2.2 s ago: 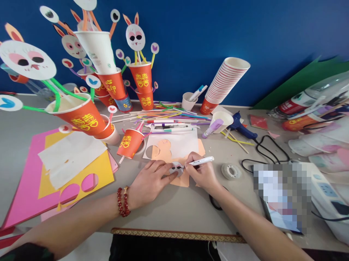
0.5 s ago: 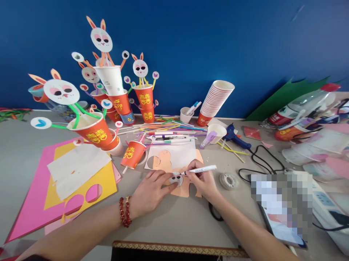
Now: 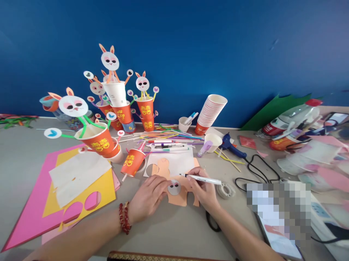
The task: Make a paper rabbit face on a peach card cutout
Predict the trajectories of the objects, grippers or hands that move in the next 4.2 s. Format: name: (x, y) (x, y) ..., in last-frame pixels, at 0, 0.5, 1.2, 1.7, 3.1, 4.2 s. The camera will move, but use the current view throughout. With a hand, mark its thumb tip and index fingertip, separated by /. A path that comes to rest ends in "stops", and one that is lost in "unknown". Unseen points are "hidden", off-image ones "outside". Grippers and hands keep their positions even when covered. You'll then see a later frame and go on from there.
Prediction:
white marker pen with black tip: (201, 179) (205, 183) (197, 202) (201, 202) (170, 146) (170, 146)
left hand: (164, 192)/(172, 184) (162, 190)/(168, 188) (175, 203)/(180, 186) (188, 209)/(197, 180) (178, 169)/(179, 167) (173, 193)/(174, 181)
right hand: (189, 175)/(189, 177) (201, 181)/(197, 181) (186, 203)/(189, 207) (189, 204)/(192, 203) (190, 178)/(186, 177) (184, 181)/(180, 182)

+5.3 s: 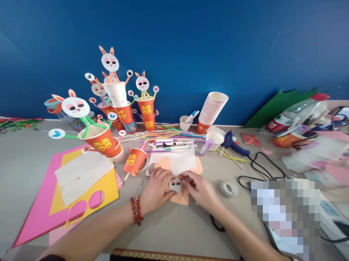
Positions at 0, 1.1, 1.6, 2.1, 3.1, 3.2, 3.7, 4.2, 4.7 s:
round white paper rabbit face: (176, 185) (181, 179) (182, 173) stops
black-handled scissors: (216, 221) (216, 221) (216, 221) (215, 210) (230, 191) stops
left hand: (175, 190)/(177, 181) (178, 194)/(178, 175) (178, 216)/(181, 186) (179, 211)/(181, 184) (180, 211)/(182, 191) (181, 210)/(183, 192) (176, 196)/(177, 195) (178, 209)/(188, 201) (183, 222)/(189, 213)
right hand: (185, 181)/(180, 179) (188, 175)/(185, 173) (195, 167)/(191, 164) (216, 210)/(206, 189) (199, 185)/(190, 178) (198, 185)/(189, 178) (198, 188)/(190, 184) (204, 192)/(198, 191) (187, 168)/(181, 167)

